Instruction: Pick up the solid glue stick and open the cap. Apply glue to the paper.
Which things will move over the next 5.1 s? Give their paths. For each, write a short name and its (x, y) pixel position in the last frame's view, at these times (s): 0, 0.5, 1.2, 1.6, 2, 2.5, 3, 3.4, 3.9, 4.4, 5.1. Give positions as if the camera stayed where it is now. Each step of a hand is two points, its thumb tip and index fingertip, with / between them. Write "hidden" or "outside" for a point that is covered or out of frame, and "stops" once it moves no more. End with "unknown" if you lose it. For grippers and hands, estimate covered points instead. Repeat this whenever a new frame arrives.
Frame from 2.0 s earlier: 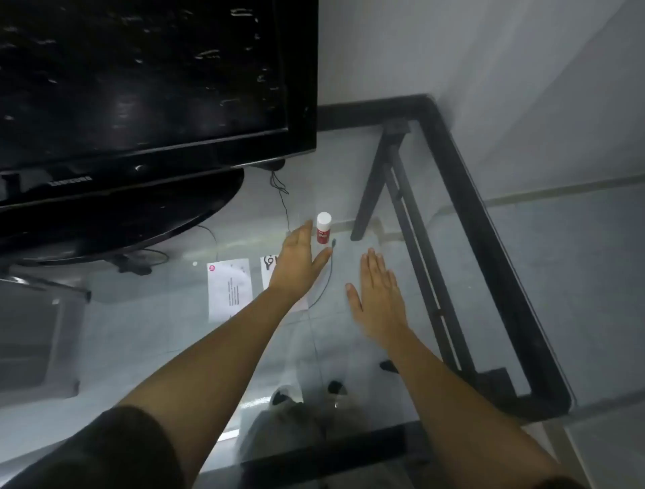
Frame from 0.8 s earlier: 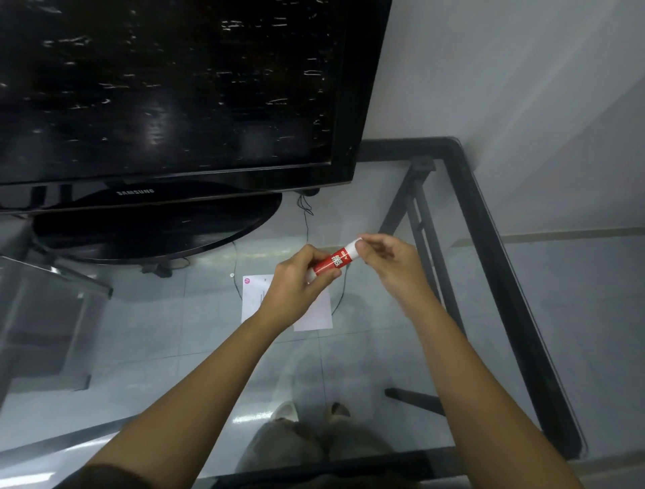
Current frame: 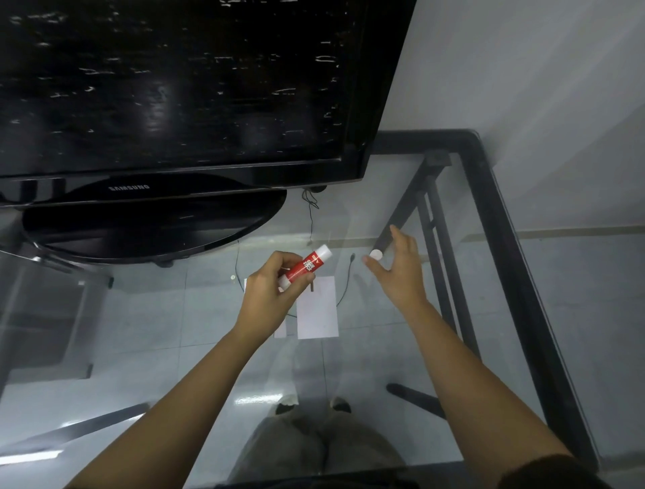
red and white glue stick: (305, 266) (320, 269) (321, 266) (317, 273) (322, 267) (314, 266) (269, 300) (273, 311) (296, 327) (297, 276) (303, 279)
left hand: (312, 275)/(300, 261) (325, 275)/(313, 268) (302, 289)/(289, 267) (292, 290)/(290, 290) (293, 281)/(292, 273) (297, 290)/(284, 266) (260, 293)/(263, 292) (282, 303)/(283, 305) (305, 338)/(303, 323) (306, 287)/(301, 275) (311, 294)/(307, 279)
right hand: (365, 256)/(387, 228) (331, 257)/(323, 266) (331, 256)/(320, 273) (328, 260)/(317, 272) (334, 257)/(324, 269) (324, 260)/(314, 258) (324, 328)/(328, 288) (323, 330)/(330, 288) (323, 330)/(329, 287) (323, 330)/(329, 287) (329, 329)/(329, 286)

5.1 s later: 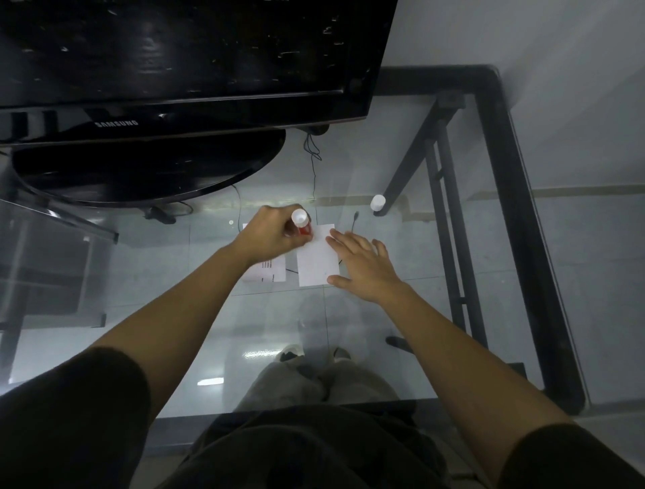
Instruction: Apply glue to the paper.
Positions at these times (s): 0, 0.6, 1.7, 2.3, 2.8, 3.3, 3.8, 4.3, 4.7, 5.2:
red and white glue stick: (302, 223) (308, 268) (316, 243) (315, 253) (317, 218) (323, 254) (323, 206) (327, 240) (324, 204) (316, 269)
left hand: (310, 238)/(306, 224) (317, 280)/(314, 267) (323, 257)/(320, 245) (322, 266)/(318, 255) (323, 231)/(317, 220) (331, 268)/(330, 257) (331, 222)/(325, 210) (334, 254)/(331, 243) (332, 219)/(325, 206) (326, 281)/(324, 269)
right hand: (329, 274)/(329, 232) (333, 273)/(332, 234) (333, 274)/(333, 233) (334, 273)/(345, 225) (334, 275)/(348, 225) (333, 274)/(347, 225) (334, 275)/(348, 225) (333, 274)/(348, 226) (335, 275)/(349, 226) (334, 275)/(335, 233)

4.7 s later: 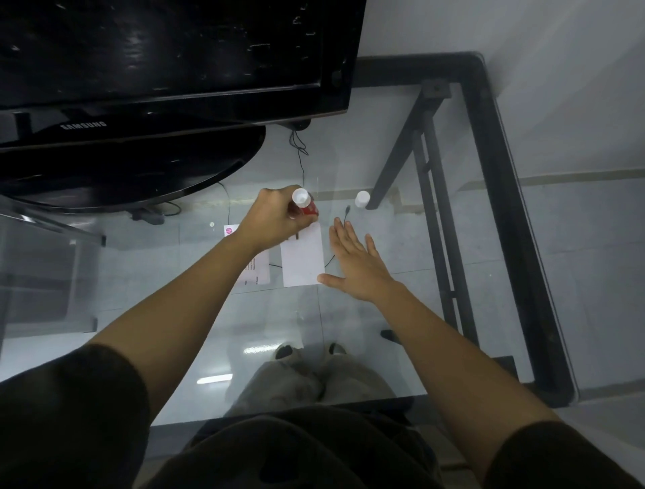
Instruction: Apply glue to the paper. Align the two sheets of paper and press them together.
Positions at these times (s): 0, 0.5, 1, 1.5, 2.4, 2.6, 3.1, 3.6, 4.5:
red and white glue stick: (304, 203) (299, 270) (283, 260) (259, 241) (339, 180) stops
printed paper with pink logo: (254, 267) (254, 267) (254, 267) (254, 267) (254, 267) (254, 267) (254, 267) (254, 267) (239, 262)
left hand: (314, 218)/(307, 205) (309, 282)/(307, 270) (292, 272)/(289, 262) (272, 247)/(270, 238) (343, 191)/(338, 175) (344, 193)/(338, 173) (289, 242)/(284, 215) (297, 249)/(289, 222) (253, 254)/(253, 235)
right hand: (320, 274)/(333, 224) (319, 274)/(319, 232) (318, 274)/(318, 232) (319, 273)/(319, 229) (350, 250)/(371, 217) (350, 251)/(372, 218) (319, 260)/(329, 217) (311, 259)/(325, 210) (334, 228)/(334, 226)

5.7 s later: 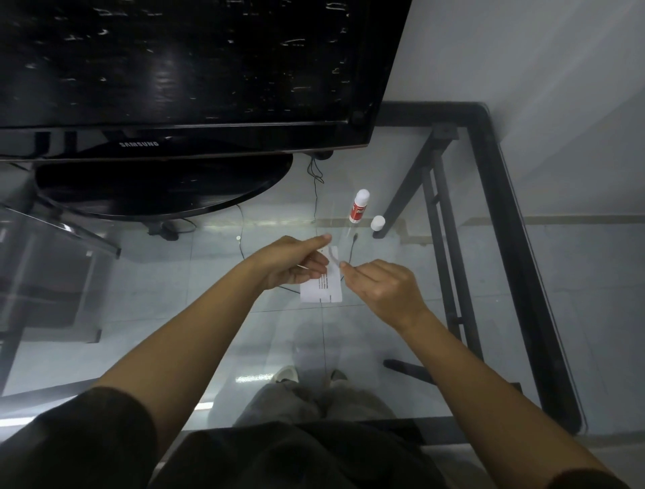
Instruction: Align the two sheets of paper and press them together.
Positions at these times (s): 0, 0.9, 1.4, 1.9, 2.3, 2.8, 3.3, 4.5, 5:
white paper with handwritten number: (335, 258) (323, 277) stops
left hand: (330, 242)/(327, 262) (312, 260)/(307, 257) (301, 260)/(299, 267) (299, 261)/(298, 271) (300, 260)/(298, 271) (301, 255)/(296, 267) (303, 258)/(300, 266) (303, 259)/(298, 262) (298, 242)/(293, 246)
right hand: (350, 273)/(344, 263) (337, 258)/(344, 256) (334, 254)/(344, 250) (334, 251)/(345, 249) (335, 249)/(345, 246) (336, 251)/(342, 255) (335, 250)/(340, 255) (330, 251)/(338, 240) (327, 276)/(322, 246)

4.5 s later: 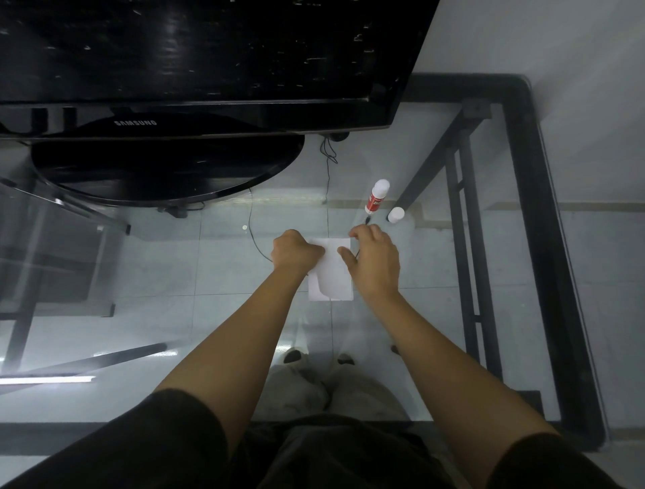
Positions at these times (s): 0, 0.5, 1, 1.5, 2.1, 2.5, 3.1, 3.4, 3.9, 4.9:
left hand: (313, 252)/(308, 255) (308, 235)/(302, 238) (304, 323)/(325, 287) (323, 275)/(316, 240) (324, 295)/(317, 242) (323, 295)/(316, 242) (324, 295)/(316, 243) (324, 294)/(316, 242) (324, 296)/(316, 243) (340, 250)/(319, 208)
right hand: (342, 245)/(352, 232) (338, 272)/(334, 239) (336, 271)/(334, 238) (335, 275)/(334, 238) (341, 304)/(341, 240) (337, 339)/(337, 288) (340, 314)/(333, 271) (353, 300)/(344, 260) (338, 281)/(333, 242) (373, 271)/(391, 237)

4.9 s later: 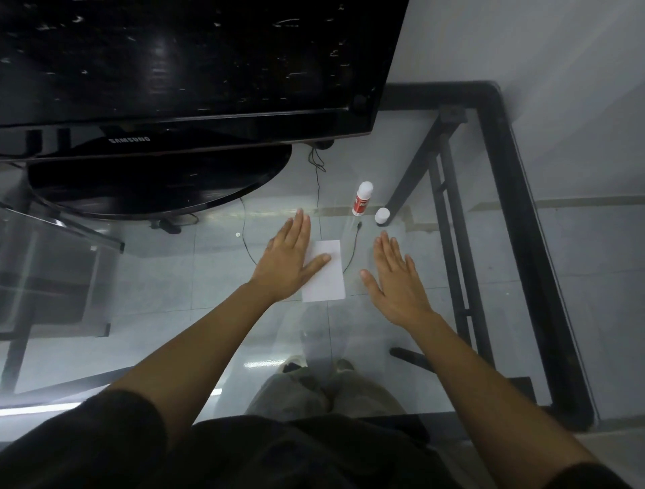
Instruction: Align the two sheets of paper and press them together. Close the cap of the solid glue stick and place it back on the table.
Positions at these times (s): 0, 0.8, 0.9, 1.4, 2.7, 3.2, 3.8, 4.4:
red and white glue stick: (362, 200) (347, 185) (336, 188) (331, 174) (329, 164) (327, 169) (304, 164) (304, 174)
white glue stick cap: (382, 216) (382, 216) (382, 216) (382, 216) (382, 216) (382, 216) (383, 215) (367, 232)
left hand: (331, 251)/(309, 212) (348, 192)/(341, 185) (334, 192)/(325, 189) (314, 175)/(302, 184) (297, 165)/(308, 216) (287, 161)/(319, 220) (294, 192)/(277, 179) (297, 200)/(280, 189)
right hand: (363, 269)/(379, 237) (369, 267)/(383, 239) (372, 251)/(378, 233) (336, 157)/(325, 177) (347, 140)/(334, 149) (344, 146)/(333, 158) (379, 217)/(382, 195) (368, 227)/(368, 217)

